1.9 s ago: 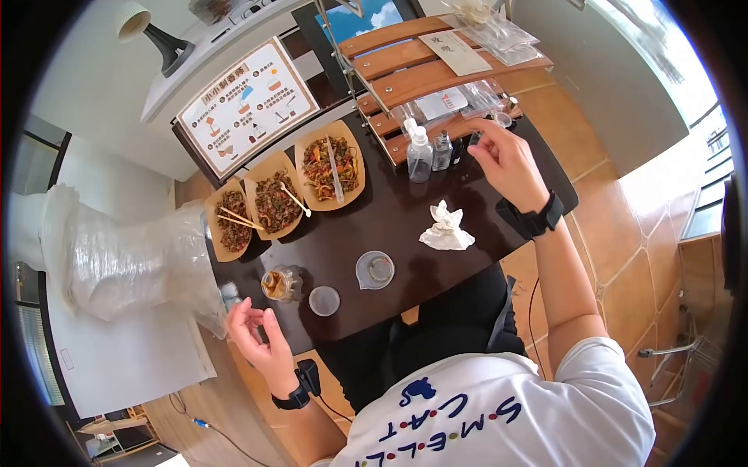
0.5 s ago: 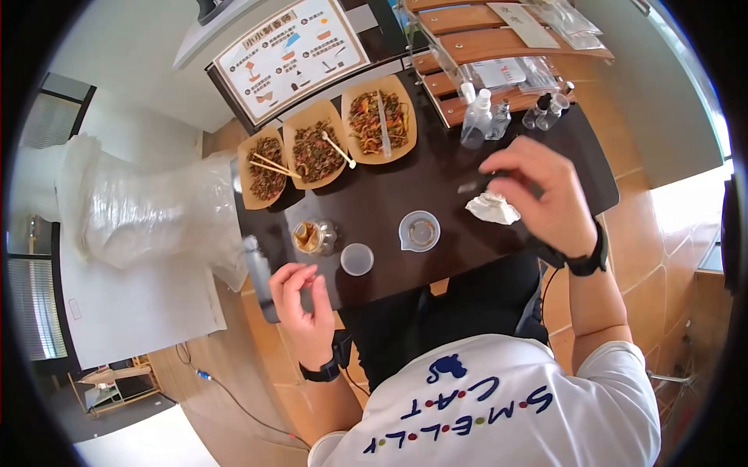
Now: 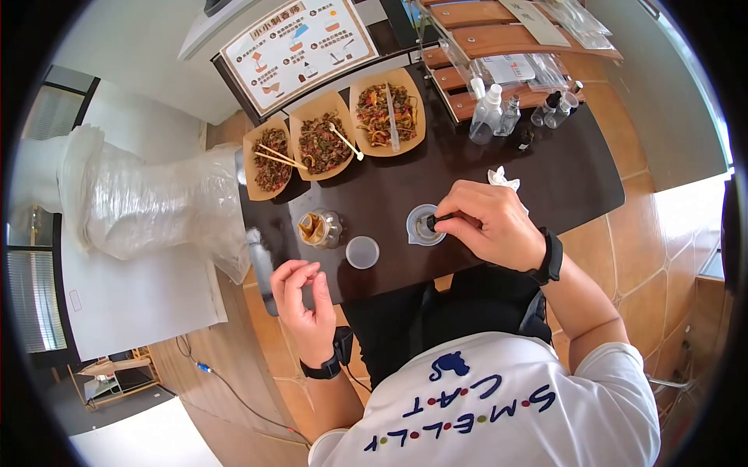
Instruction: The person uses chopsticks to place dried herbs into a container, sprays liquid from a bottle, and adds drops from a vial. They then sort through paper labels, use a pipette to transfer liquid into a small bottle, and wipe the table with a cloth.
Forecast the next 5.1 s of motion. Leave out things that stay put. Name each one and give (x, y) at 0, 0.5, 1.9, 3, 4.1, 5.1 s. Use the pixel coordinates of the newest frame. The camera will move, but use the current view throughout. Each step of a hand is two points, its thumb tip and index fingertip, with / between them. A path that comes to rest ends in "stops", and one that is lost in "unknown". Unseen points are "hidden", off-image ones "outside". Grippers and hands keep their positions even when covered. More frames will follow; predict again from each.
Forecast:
black-capped dropper: (434, 222) (439, 219) (529, 132) stops
square glass perfume bottle: (507, 120) (507, 120) (507, 120) (507, 120) (507, 120) (542, 101)
silver spray pump with dip tube: (514, 103) (514, 103) (514, 103) (514, 103) (514, 103) (464, 189)
left hand: (320, 274)/(314, 267) (323, 271)/(318, 264) (328, 268)/(323, 260) (332, 268)/(328, 262) (334, 269)/(332, 263) (347, 271)/(342, 264)
right hand: (443, 225)/(449, 219) (449, 223)/(456, 217) (590, 223)/(590, 220) unknown

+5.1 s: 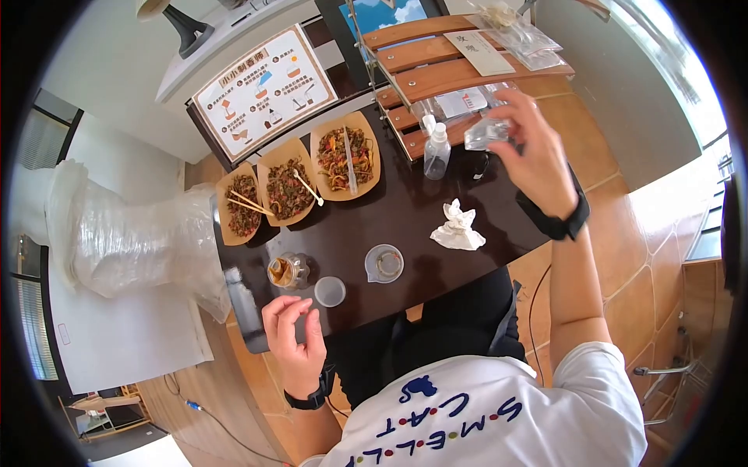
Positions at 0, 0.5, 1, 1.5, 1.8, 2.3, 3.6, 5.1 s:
square glass perfume bottle: (484, 134) (366, 303) (372, 306) (367, 296) (370, 295) (344, 295) (318, 270) (335, 240)
silver spray pump with dip tube: (413, 227) (393, 271) (393, 282) (388, 268) (396, 268) (443, 201) (391, 194) (385, 203)
left hand: (312, 310)/(307, 304) (389, 309)/(362, 277) (398, 324)/(375, 291) (392, 312)/(370, 284) (394, 310)/(371, 284) (362, 310)/(348, 284) (345, 263)/(324, 251) (354, 237)/(335, 224)
right hand: (496, 145)/(496, 96) (384, 308)/(379, 244) (391, 300)/(398, 280) (390, 288)/(394, 261) (399, 290)/(393, 262) (440, 212)/(435, 199) (398, 207)/(403, 198) (395, 206)/(400, 203)

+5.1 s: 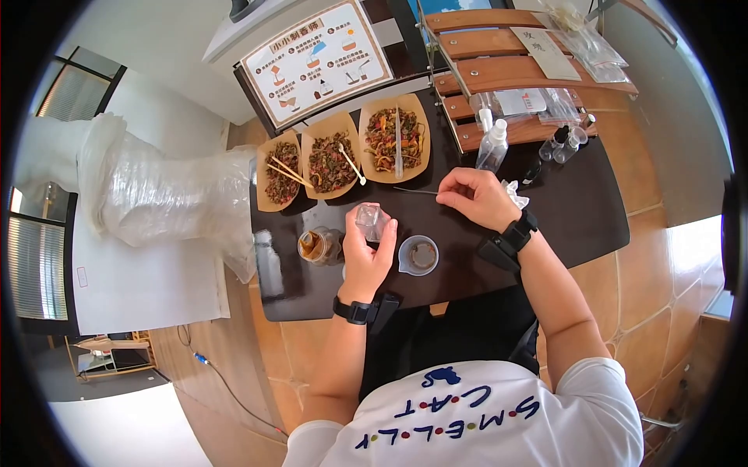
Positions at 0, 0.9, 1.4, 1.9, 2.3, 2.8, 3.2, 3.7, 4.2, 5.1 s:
square glass perfume bottle: (372, 222) (367, 237) (360, 249) (360, 218) (363, 219) stops
silver spray pump with dip tube: (430, 193) (435, 192) (430, 196) (434, 196) (425, 197) (392, 206) stops
clear plastic pipette: (399, 145) (399, 145) (399, 145) (399, 145) (399, 145) (399, 145) (397, 136) (403, 125) (411, 116) (432, 239)
small plastic measuring cup: (418, 255) (418, 255) (418, 255) (418, 255) (418, 255) (418, 255) (418, 255) (418, 255) (418, 255) (435, 250)
left hand: (392, 223)/(375, 206) (387, 242)/(371, 223) (380, 254)/(364, 235) (386, 218)/(366, 199) (387, 220)/(371, 199) (390, 220)/(374, 199) stops
right hand: (439, 198)/(444, 195) (441, 200)/(445, 198) (442, 199)/(445, 196) (443, 197)/(446, 195) (441, 201)/(444, 198) (426, 181)/(427, 177) (410, 168)/(393, 169) (409, 166)/(395, 165) (396, 162)/(386, 161) (441, 235)/(430, 223)

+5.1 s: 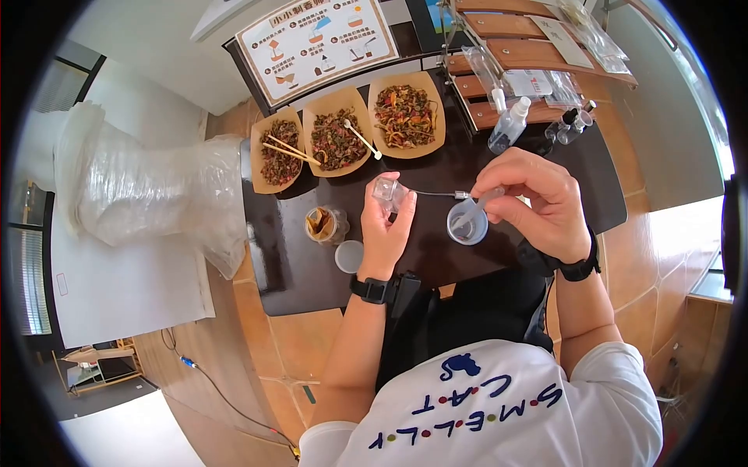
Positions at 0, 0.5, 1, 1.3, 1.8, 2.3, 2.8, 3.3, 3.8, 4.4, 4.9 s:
square glass perfume bottle: (386, 193) (386, 194) (402, 193) (399, 192) (398, 195) (406, 197) (408, 199) (403, 195) (401, 197) (406, 197) (409, 198)
clear plastic pipette: (477, 208) (468, 203) (475, 209) (471, 218) (469, 218) (479, 173) (470, 176) (499, 213) (471, 217) (476, 176) (487, 179)
right hand: (491, 201)/(483, 189) (476, 199)/(470, 185) (484, 205)/(480, 192) (485, 207)/(484, 201) (482, 210)/(482, 201) (514, 168)/(512, 148) (496, 173)/(493, 155) (522, 205)/(526, 191) (488, 215)/(489, 210) (509, 175)/(507, 156) (525, 170)/(525, 160)

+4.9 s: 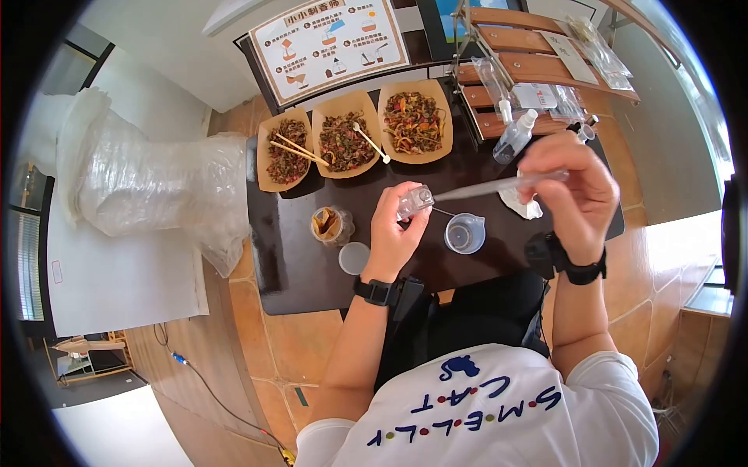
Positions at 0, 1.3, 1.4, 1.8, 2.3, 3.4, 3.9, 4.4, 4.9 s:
clear plastic pipette: (497, 186) (493, 184) (487, 183) (461, 191) (498, 218) (493, 181) (498, 183) (477, 226) (501, 180)
right hand: (533, 178)/(534, 168) (523, 185)/(523, 167) (514, 184)/(515, 163) (481, 190)/(476, 178) (510, 218)/(511, 205) (522, 179)/(519, 163) (529, 178)/(529, 165) (489, 226)/(491, 221) (533, 181)/(531, 167)

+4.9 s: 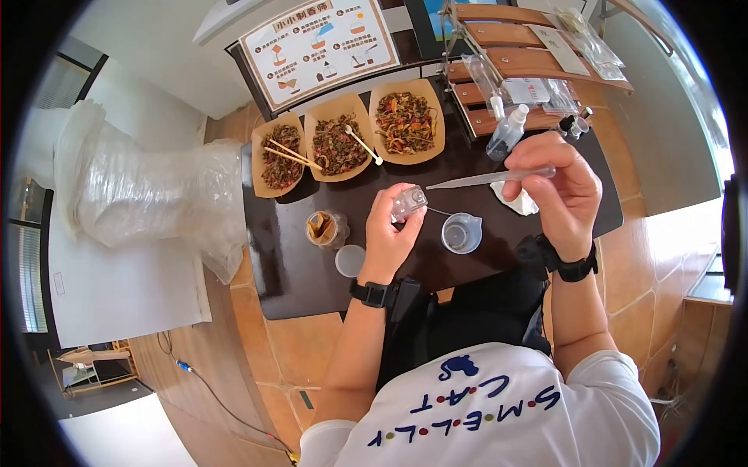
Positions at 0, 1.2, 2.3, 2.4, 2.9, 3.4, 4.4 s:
silver spray pump with dip tube: (441, 212) (441, 212) (441, 212) (441, 212) (441, 212) (441, 212) (492, 185)
clear plastic pipette: (490, 179) (474, 222) (459, 138) (444, 132) (412, 137) stops
right hand: (524, 177)/(521, 164) (489, 219)/(491, 215) (484, 154)/(476, 140) (474, 157)/(462, 143) (447, 157)/(428, 143) (482, 221)/(465, 212) (510, 202)/(500, 185)

